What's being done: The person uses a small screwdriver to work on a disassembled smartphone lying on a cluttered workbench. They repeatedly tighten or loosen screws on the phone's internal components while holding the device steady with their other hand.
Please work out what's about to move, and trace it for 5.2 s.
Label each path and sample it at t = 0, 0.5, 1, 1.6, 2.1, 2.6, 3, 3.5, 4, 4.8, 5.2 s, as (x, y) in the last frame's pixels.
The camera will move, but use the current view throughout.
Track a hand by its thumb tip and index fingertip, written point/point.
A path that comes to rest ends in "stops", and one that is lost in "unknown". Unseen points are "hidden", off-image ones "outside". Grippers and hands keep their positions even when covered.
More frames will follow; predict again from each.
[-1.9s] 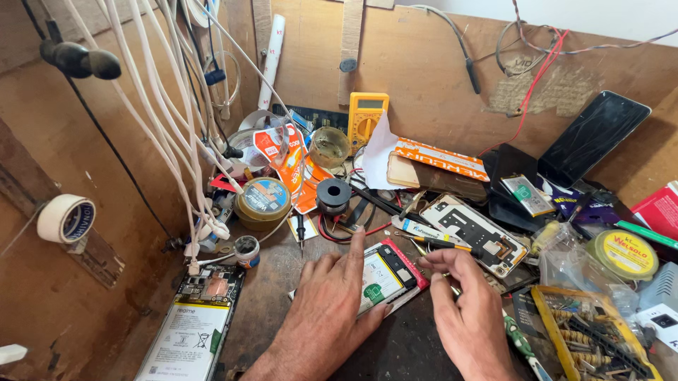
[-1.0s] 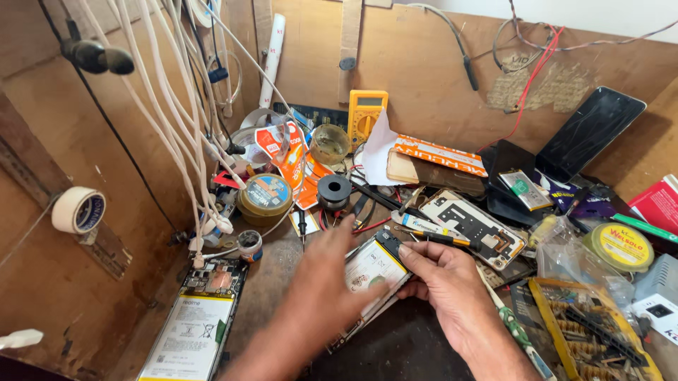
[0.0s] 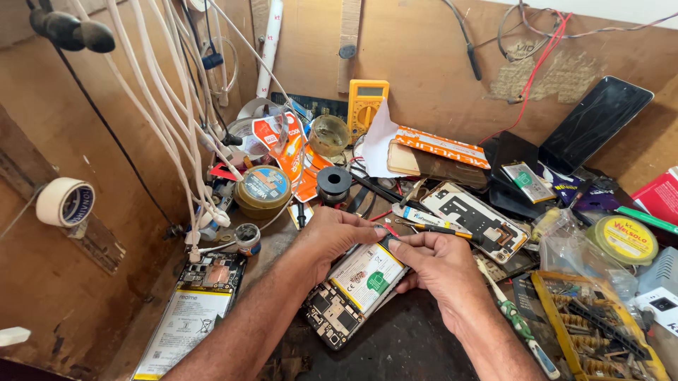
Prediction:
opened smartphone with green-stickered battery: (356, 288) (359, 287) (358, 286) (367, 266) (363, 269) (367, 269) (372, 267) (359, 265) (356, 265) (330, 267) (330, 267)
small brass-coloured screwdriver with black cap: hidden hidden hidden hidden hidden (435, 242) (435, 242) (435, 242) (466, 256) (526, 232) (489, 237)
left hand: (383, 235)/(379, 233) (382, 233)/(376, 231) (380, 226)/(375, 231) (387, 293)/(351, 210) (367, 294)/(337, 206) (375, 302)/(345, 212) (388, 303)/(358, 216) (371, 301)/(347, 217) (366, 294)/(341, 217) (447, 257)/(446, 219) (424, 253)/(414, 214)
right hand: (395, 244)/(394, 250) (406, 246)/(399, 249) (406, 246)/(398, 250) (414, 239)/(405, 244) (423, 246)/(419, 248) (433, 251)/(431, 247) (431, 263)/(434, 253) (478, 249)/(479, 238) (452, 279)/(471, 272) (481, 238)/(488, 228) (472, 212)/(453, 220)

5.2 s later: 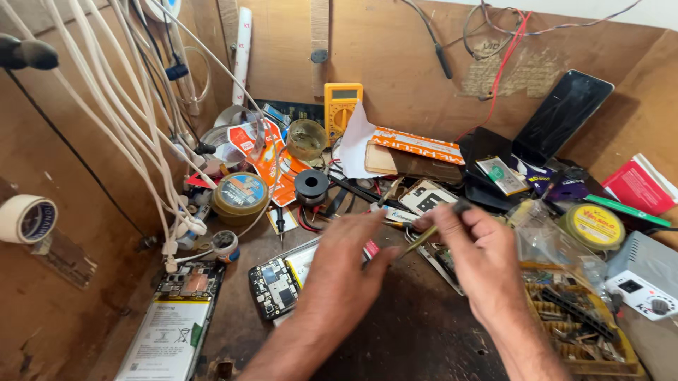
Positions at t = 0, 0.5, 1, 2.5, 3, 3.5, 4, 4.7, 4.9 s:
opened smartphone with green-stickered battery: (296, 274) (324, 263) (328, 267) (334, 264) (336, 264) (339, 259) (339, 258) (335, 254) (332, 254)
small brass-coloured screwdriver with black cap: (423, 237) (408, 245) (411, 255) (383, 260) (380, 261) (422, 224) (421, 235) (394, 210) (368, 200)
left hand: (396, 254)/(385, 215) (347, 285)/(327, 224) (351, 295)/(329, 228) (361, 293)/(340, 230) (362, 291)/(340, 228) (362, 288)/(338, 221) (363, 290)/(337, 225) (362, 288)/(332, 222) (355, 289)/(333, 225)
right hand: (441, 211)/(425, 220) (396, 260)/(402, 253) (398, 263)/(402, 253) (416, 264)/(423, 260) (414, 262)/(421, 259) (416, 261)/(418, 254) (413, 268)/(417, 258) (400, 241)/(416, 250) (377, 235)/(395, 240)

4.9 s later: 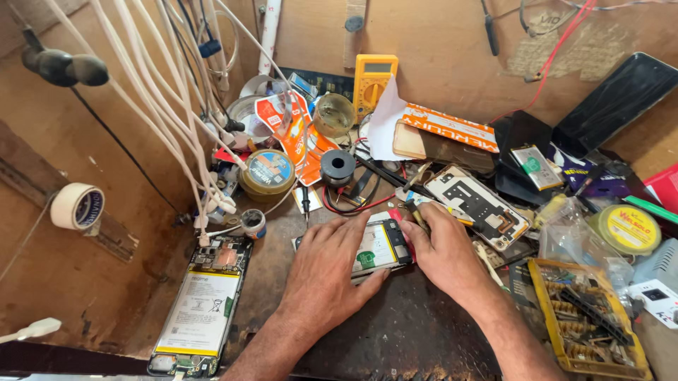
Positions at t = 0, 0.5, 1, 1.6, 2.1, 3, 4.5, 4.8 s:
small brass-coloured screwdriver with black cap: (418, 216) (404, 217) (412, 215) (410, 215) (424, 205) (436, 218) (404, 206) (404, 205)
right hand: (404, 223)/(421, 229) (393, 226)/(400, 217) (396, 222)/(407, 224) (390, 220)/(411, 223) (428, 202)/(432, 192) (426, 219)/(450, 191) (395, 204)/(409, 183) (396, 202)/(413, 184)

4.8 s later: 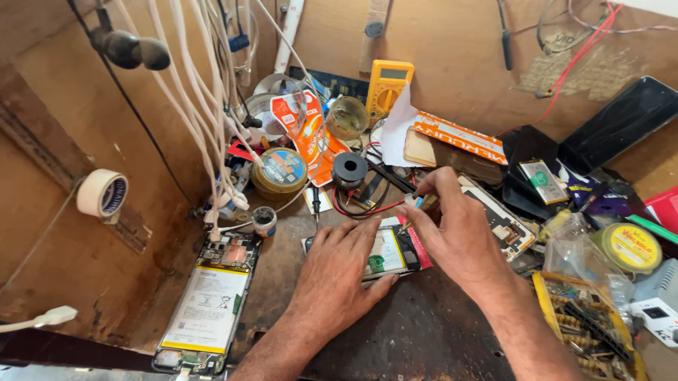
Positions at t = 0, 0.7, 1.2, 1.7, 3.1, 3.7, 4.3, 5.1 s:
small brass-coloured screwdriver with black cap: (420, 211) (422, 209) (420, 206) (424, 209) (422, 207) (439, 203) (469, 247) (461, 240)
right hand: (411, 208)/(430, 191) (405, 209)/(420, 185) (408, 212)/(425, 190) (409, 208)/(433, 193) (404, 212)/(426, 192) (425, 208)/(444, 179) (450, 254)/(458, 246) (447, 246)/(458, 243)

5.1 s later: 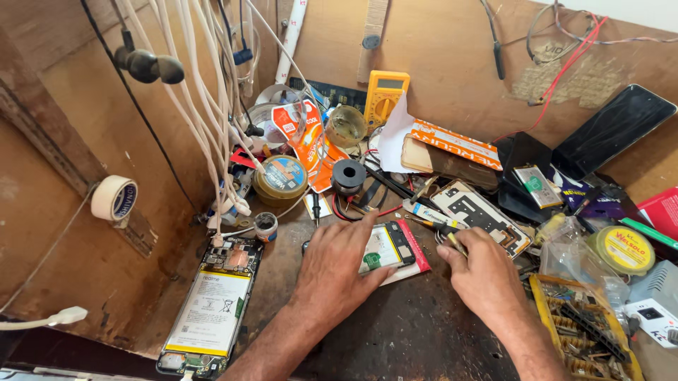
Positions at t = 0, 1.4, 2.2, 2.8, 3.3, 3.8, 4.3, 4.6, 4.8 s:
small brass-coloured screwdriver with black cap: (456, 242) (410, 209) (427, 236) (429, 230) (419, 226) stops
right hand: (442, 248)/(453, 246) (398, 214)/(400, 215) (411, 243)/(423, 252) (413, 230)/(420, 237) (405, 231)/(418, 237) (404, 232)/(413, 233) (409, 230)/(410, 232) (404, 229)/(413, 236) (404, 230)/(415, 236)

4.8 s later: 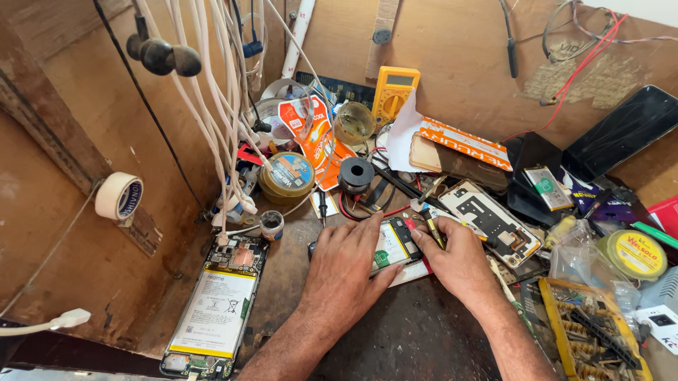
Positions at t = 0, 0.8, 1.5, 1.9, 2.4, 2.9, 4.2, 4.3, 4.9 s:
small brass-coloured screwdriver with black cap: (432, 228) (463, 214) (464, 238) (462, 239) (460, 237) (460, 236) (442, 214) stops
right hand: (415, 232)/(425, 239) (453, 213)/(449, 208) (449, 237)/(481, 214) (447, 238)/(476, 215) (446, 236)/(474, 212) (446, 236)/(476, 213) (430, 216)/(451, 193) (430, 215)/(451, 195) (437, 216)/(444, 195)

